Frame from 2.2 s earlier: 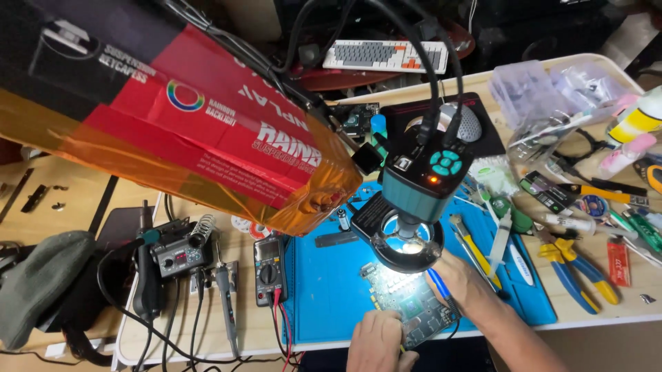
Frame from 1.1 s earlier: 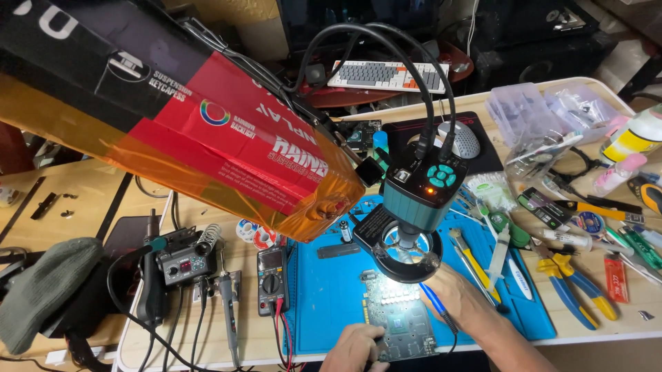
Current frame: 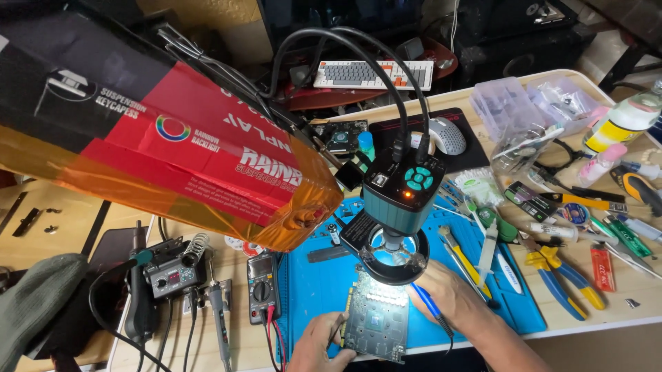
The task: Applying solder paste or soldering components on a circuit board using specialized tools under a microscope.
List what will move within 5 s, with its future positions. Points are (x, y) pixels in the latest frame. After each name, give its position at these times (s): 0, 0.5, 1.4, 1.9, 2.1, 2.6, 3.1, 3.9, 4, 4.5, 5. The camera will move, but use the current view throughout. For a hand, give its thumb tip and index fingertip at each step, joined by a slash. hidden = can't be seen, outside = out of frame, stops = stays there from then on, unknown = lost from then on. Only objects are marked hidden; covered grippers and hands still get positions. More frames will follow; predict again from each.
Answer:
green graphics card circuit board: (376, 317) (369, 314) (364, 308) stops
blue-handled soldering iron: (425, 300) (425, 299) (427, 299) (431, 304) (443, 304) (451, 298) (452, 297) (460, 303) stops
metal tweezers: (337, 328) (322, 315) (315, 306) (311, 307) (312, 324) (328, 287) (338, 273) (350, 279) (351, 279) (355, 278) (358, 281)
left hand: (354, 351)/(345, 311) (342, 341)/(336, 310) (330, 328)/(327, 302) (314, 325)/(320, 320) (319, 312)/(333, 308) (341, 291)/(336, 278) (354, 276)/(349, 268) (366, 282)/(359, 273) (366, 282)/(361, 276) (367, 285)/(364, 277) (370, 285)/(366, 275)
right hand: (408, 283)/(394, 278) (403, 285)/(394, 277) (403, 286)/(397, 285) (410, 283)/(401, 285) (418, 296)/(411, 279) (427, 290)/(425, 283) (428, 290)/(426, 284) (439, 295)/(434, 289) stops

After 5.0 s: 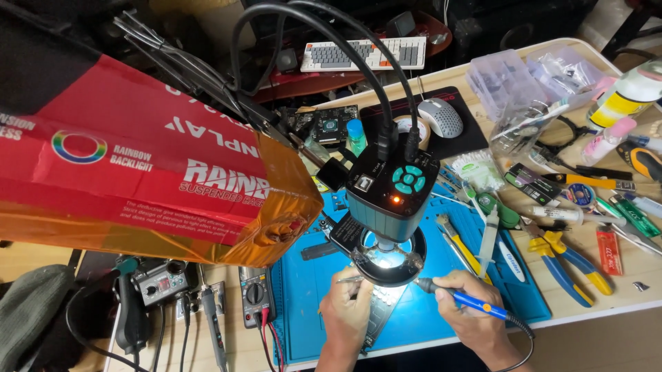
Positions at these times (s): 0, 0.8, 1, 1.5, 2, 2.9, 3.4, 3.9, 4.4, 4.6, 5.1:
blue-handled soldering iron: (462, 298) (456, 309) (427, 354) outside outside (147, 346) (150, 306) (149, 295) (149, 302) (146, 306) (154, 292)
metal tweezers: (354, 279) (353, 303) (348, 338) (309, 300) (279, 310) (298, 292) (370, 335) (426, 299) (425, 259) (425, 260) (431, 260)
left hand: (367, 281)/(362, 271) (370, 291)/(361, 284) (372, 326)/(363, 319) (298, 336)/(314, 304) outside/(273, 368) (136, 366)/(131, 349) (145, 317)/(137, 308) (142, 310)/(137, 299) (143, 316)/(134, 303) (136, 318)/(132, 306) (149, 305)/(138, 289)
right hand: (439, 290)/(435, 285) (433, 302)/(438, 289) (405, 354)/(413, 334) (349, 360)/(339, 353) outside/(262, 363) (294, 335)/(294, 338) (373, 342)/(367, 340) (404, 304)/(399, 297) (387, 282)/(404, 294) stops

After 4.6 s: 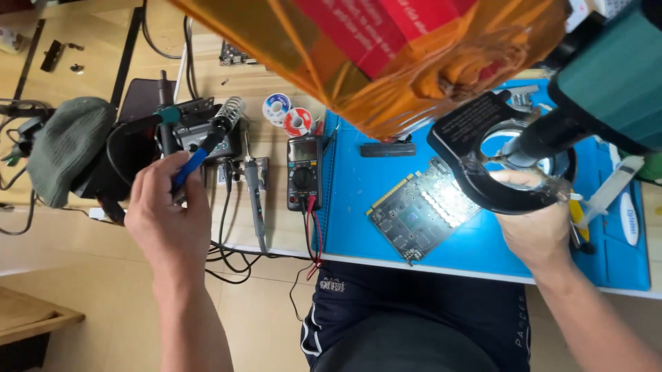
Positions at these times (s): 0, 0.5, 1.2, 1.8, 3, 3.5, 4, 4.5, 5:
blue-handled soldering iron: (194, 161) (205, 147) (207, 162) stops
metal tweezers: (533, 189) (542, 191) (535, 183) (514, 202) (505, 195) stops
left hand: (186, 171)/(183, 156) (200, 159)/(190, 137) (234, 179)/(188, 156) (450, 253)/(412, 186) (449, 246)/(407, 192) stops
right hand: (469, 205)/(487, 222) (469, 202)/(490, 219) (476, 194)/(500, 210) (485, 201)/(512, 217) (485, 204)/(480, 202) (482, 200)/(481, 198) stops

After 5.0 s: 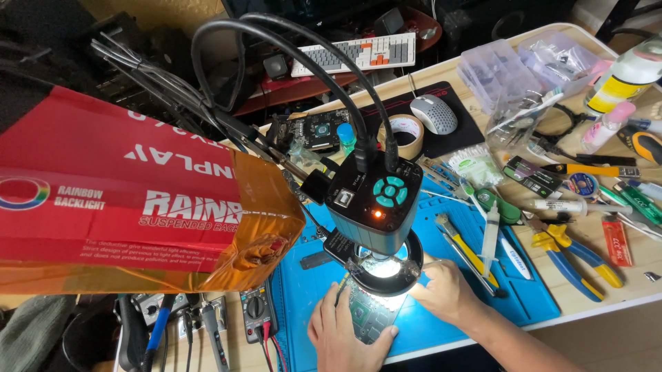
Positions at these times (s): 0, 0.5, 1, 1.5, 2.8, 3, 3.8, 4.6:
metal tweezers: (424, 266) (425, 266) (425, 266) (424, 266) (425, 267) (425, 268) (433, 265) (424, 236)
right hand: (405, 277)/(408, 273) (405, 276)/(412, 279) (406, 277)/(401, 267) (406, 276)/(411, 280) (405, 277)/(401, 270) (404, 277)/(399, 268) (413, 273)/(408, 262) (430, 267)/(433, 225)

